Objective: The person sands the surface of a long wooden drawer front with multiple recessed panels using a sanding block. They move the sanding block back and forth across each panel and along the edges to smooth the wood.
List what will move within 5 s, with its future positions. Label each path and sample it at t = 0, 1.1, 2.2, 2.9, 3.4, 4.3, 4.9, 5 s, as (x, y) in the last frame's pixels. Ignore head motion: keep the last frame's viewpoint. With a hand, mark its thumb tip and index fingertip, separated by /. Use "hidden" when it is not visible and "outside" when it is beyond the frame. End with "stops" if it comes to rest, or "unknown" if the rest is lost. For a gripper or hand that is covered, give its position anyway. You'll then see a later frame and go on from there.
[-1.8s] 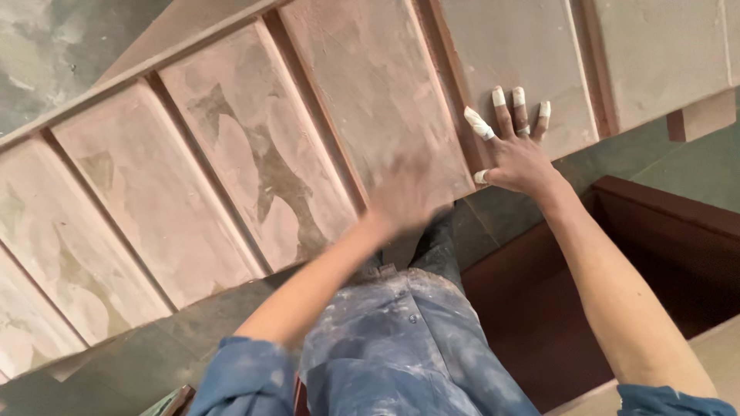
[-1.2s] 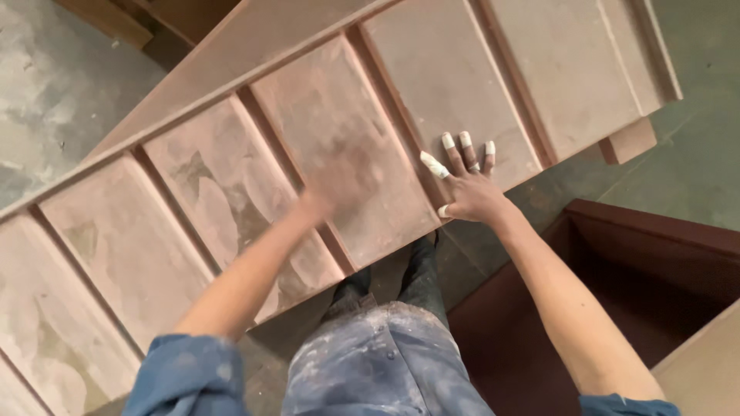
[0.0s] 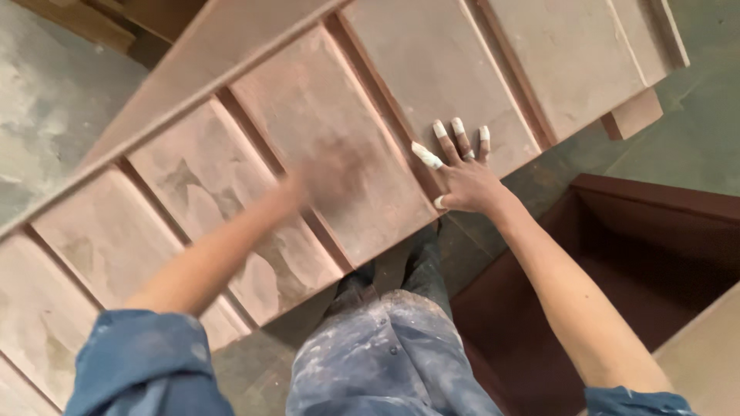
small gray sandpaper pad: hidden hidden (364, 161) (356, 95) (347, 175) (338, 95) (298, 53) (299, 59)
left hand: (369, 187)/(382, 148) (372, 186)/(381, 150) (390, 202)/(371, 157) (397, 132)/(364, 95) (376, 199)/(353, 168) (355, 171)/(322, 155) (321, 158)/(284, 155) (317, 156)/(277, 155)
right hand: (442, 207)/(415, 146) (440, 205)/(414, 142) (436, 204)/(414, 141) (437, 196)/(414, 135) (424, 185)/(410, 132) (337, 124)/(341, 80) (307, 85)/(302, 39) (304, 82)/(303, 37)

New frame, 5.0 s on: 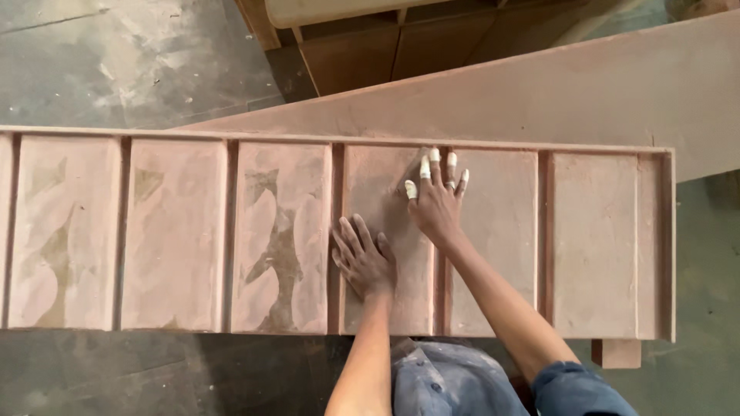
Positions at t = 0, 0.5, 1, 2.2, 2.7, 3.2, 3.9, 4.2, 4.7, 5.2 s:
small gray sandpaper pad: (415, 169) (428, 187) (431, 188) (433, 185) (392, 159) (402, 162) (416, 166) (413, 170) (430, 152) (405, 150)
left hand: (381, 237)/(355, 217) (385, 236)/(358, 216) (389, 236)/(361, 217) (391, 237)/(361, 218) (392, 240)/(360, 221) (390, 253)/(367, 221) (325, 203)/(298, 172) stops
right hand: (408, 185)/(427, 158) (422, 206)/(433, 178) (402, 206)/(431, 178) (421, 198)/(438, 175) (379, 174)/(399, 151) (384, 172)/(418, 154) (393, 163)/(430, 152) (391, 170)/(427, 158) (402, 159)/(431, 145) (373, 174)/(404, 158)

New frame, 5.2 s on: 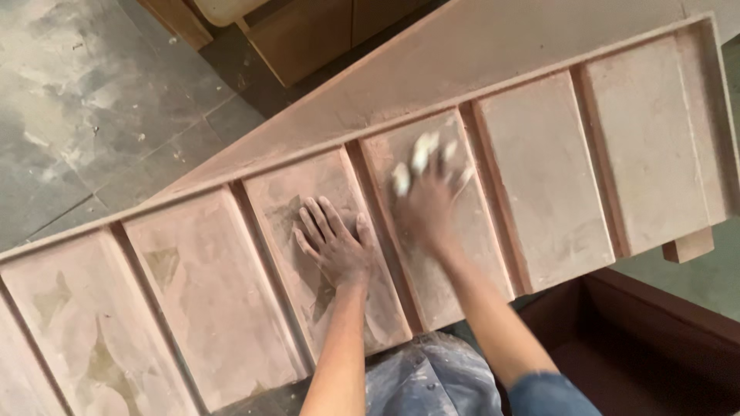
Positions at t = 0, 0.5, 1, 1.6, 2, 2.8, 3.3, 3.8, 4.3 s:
small gray sandpaper pad: (425, 131) (398, 138) (372, 145) (386, 177) (390, 193) (376, 147) (380, 147) (375, 142) (380, 157)
right hand: (401, 171)/(426, 140) (408, 187)/(422, 154) (355, 168)/(376, 136) (370, 207)/(383, 176) (375, 226)/(388, 194) (369, 174)/(378, 142) (369, 178)/(380, 146) (364, 166)/(373, 136) (366, 192)/(378, 158)

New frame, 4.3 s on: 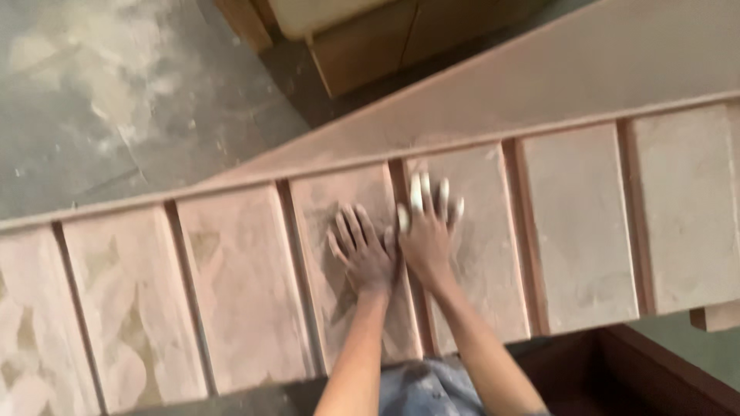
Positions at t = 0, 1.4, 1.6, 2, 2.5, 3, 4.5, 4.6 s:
small gray sandpaper pad: (419, 179) (416, 174) (440, 163) (414, 170) (409, 171) (430, 161) (494, 158) hidden
right hand: (401, 209)/(417, 179) (396, 202)/(413, 172) (418, 189)/(422, 166) (403, 188)/(409, 156) (388, 186)/(409, 156) (415, 177)/(431, 150) (472, 173)/(498, 149) (469, 245)/(499, 217)

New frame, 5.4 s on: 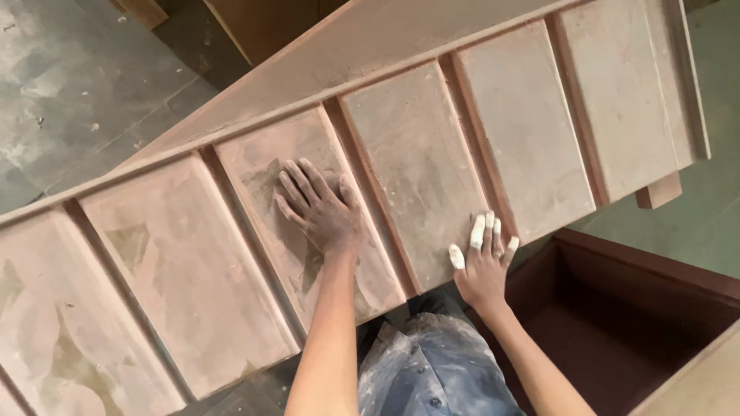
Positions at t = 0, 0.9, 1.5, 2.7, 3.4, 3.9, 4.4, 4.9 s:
small gray sandpaper pad: hidden (356, 112) (363, 126) (515, 251) (591, 319) (607, 303) (537, 258) (479, 234)
left hand: (343, 181)/(299, 162) (337, 187)/(317, 170) (342, 180)/(321, 166) (456, 284)/(440, 248) (419, 175)/(385, 151) (497, 293)/(491, 261) (460, 250)/(454, 222) (449, 260)/(451, 232)
right hand: (450, 239)/(479, 209) (352, 154)/(353, 118) (356, 155)/(354, 122) (528, 277)/(530, 251) (586, 338)/(592, 317) (600, 329)/(601, 305) (541, 289)/(541, 266) (480, 261)/(477, 235)

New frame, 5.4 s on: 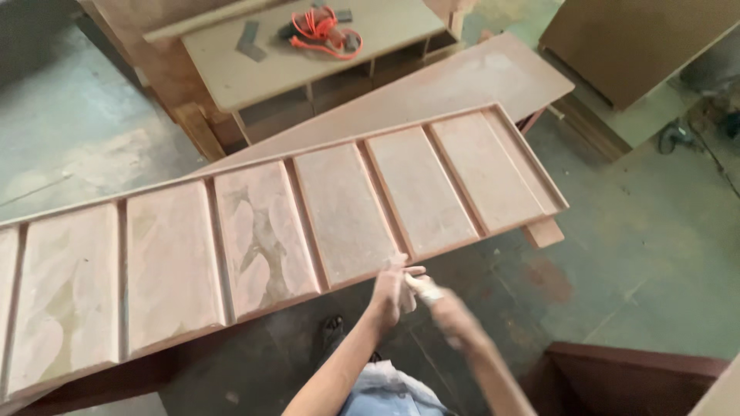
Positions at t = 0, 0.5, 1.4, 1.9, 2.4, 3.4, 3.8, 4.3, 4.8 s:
small gray sandpaper pad: (407, 289) (390, 300) (297, 308) (264, 274) (287, 289) (316, 309) (245, 251) (245, 275) (228, 269)
left hand: (397, 260)/(406, 259) (379, 264)/(395, 264) (254, 280)/(279, 264) (218, 258)/(246, 223) (271, 185)/(311, 164) (291, 281)/(308, 283) (254, 251)/(228, 245) (272, 291)/(249, 275) (260, 283)/(230, 265)
right hand: (424, 293)/(409, 285) (432, 295)/(420, 287) (381, 238)/(379, 224) (378, 229)/(373, 214) (269, 245)/(263, 200) (324, 287)/(326, 258) (348, 305)/(351, 282) (303, 215)/(316, 190) (305, 214)/(319, 188)

